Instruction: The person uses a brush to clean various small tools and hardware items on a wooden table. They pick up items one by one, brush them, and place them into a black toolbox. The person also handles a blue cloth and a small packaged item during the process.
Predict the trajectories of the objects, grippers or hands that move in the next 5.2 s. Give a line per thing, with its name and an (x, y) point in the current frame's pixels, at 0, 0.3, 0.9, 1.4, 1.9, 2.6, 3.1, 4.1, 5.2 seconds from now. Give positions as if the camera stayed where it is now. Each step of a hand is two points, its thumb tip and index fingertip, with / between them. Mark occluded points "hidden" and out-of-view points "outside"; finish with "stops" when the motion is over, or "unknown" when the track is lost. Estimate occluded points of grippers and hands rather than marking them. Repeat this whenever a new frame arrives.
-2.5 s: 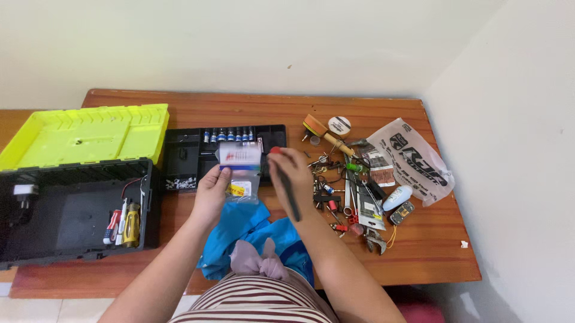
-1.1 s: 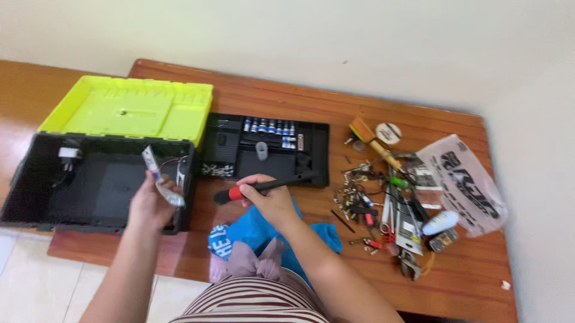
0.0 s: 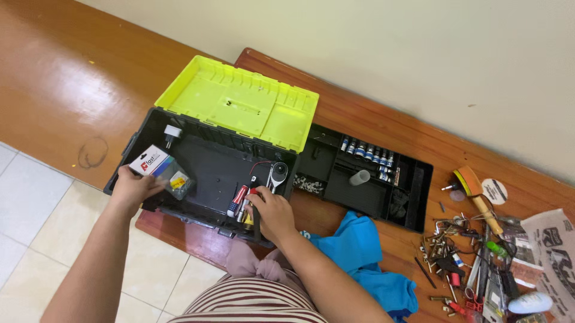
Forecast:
black brush with red collar: (256, 215) (258, 217) (257, 215) (258, 216) (252, 201) (255, 198) (255, 200) (319, 213) outside
small plastic packet with header card: (164, 172) (166, 183) (172, 183) (178, 189) (172, 181) (162, 179) (166, 180) (160, 189) hidden
left hand: (150, 177)/(136, 166) (146, 177)/(131, 163) (172, 190)/(169, 180) (178, 192)/(176, 168) (161, 173)/(164, 161) (149, 172)/(150, 163) (159, 179)/(157, 164) (172, 168)/(160, 165) (404, 251)/(414, 239)
right hand: (246, 209)/(248, 198) (248, 209)/(249, 198) (248, 208)/(249, 198) (247, 207)/(249, 198) (247, 199)/(241, 190) (245, 195)/(245, 185) (243, 193)/(246, 185) (303, 202)/(304, 195) outside

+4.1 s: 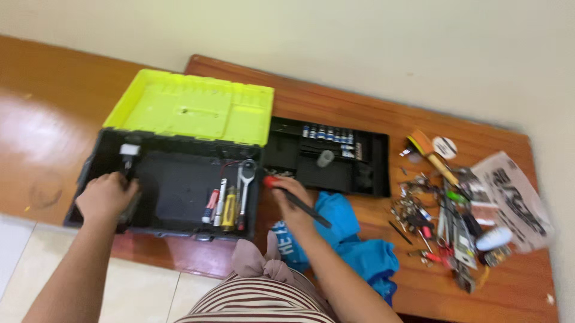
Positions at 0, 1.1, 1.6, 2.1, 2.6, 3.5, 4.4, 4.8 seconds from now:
black brush with red collar: (294, 199) (500, 299) (503, 306) (485, 253) (472, 233) (461, 241) (428, 220) (430, 221)
small metal bit: hidden hidden (375, 212) (390, 219) (381, 196) (369, 200) hidden hidden
left hand: (138, 185)/(124, 185) (380, 220)/(387, 208) (377, 213)/(375, 208) (388, 221)/(390, 219) (379, 197)/(383, 194) (366, 201)/(368, 201) (269, 135)/(267, 132) (280, 145)/(279, 136)
right hand: (276, 192)/(276, 186) (489, 285)/(484, 276) (492, 293)/(486, 284) (467, 243)/(467, 235) (455, 224)/(455, 219) (444, 235)/(446, 229) (409, 213)/(407, 207) (413, 213)/(411, 209)

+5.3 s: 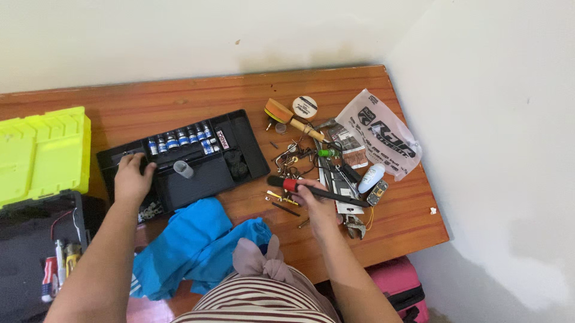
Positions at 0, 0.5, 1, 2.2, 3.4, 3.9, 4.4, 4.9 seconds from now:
black brush with red collar: (317, 191) (363, 200) (369, 214) (357, 207) (351, 212) (340, 207) (348, 194) (346, 197)
black organizer tray: (183, 164) (210, 176) (200, 176) (215, 191) stops
small silver nut: hidden hidden hidden (285, 195) (278, 181) (273, 182) (289, 190) (289, 191)
left hand: (152, 164)/(141, 155) (178, 170)/(171, 156) (164, 172)/(154, 158) (280, 194)/(283, 189) (272, 181)/(277, 176) (277, 185)/(279, 167) (282, 189)/(262, 160) (281, 190)/(273, 169)
right hand: (301, 188)/(300, 182) (350, 190)/(347, 186) (355, 206)/(353, 201) (332, 202)/(332, 197) (328, 202)/(334, 196) (320, 200)/(324, 193) (324, 189)/(327, 185) (322, 193)/(327, 188)

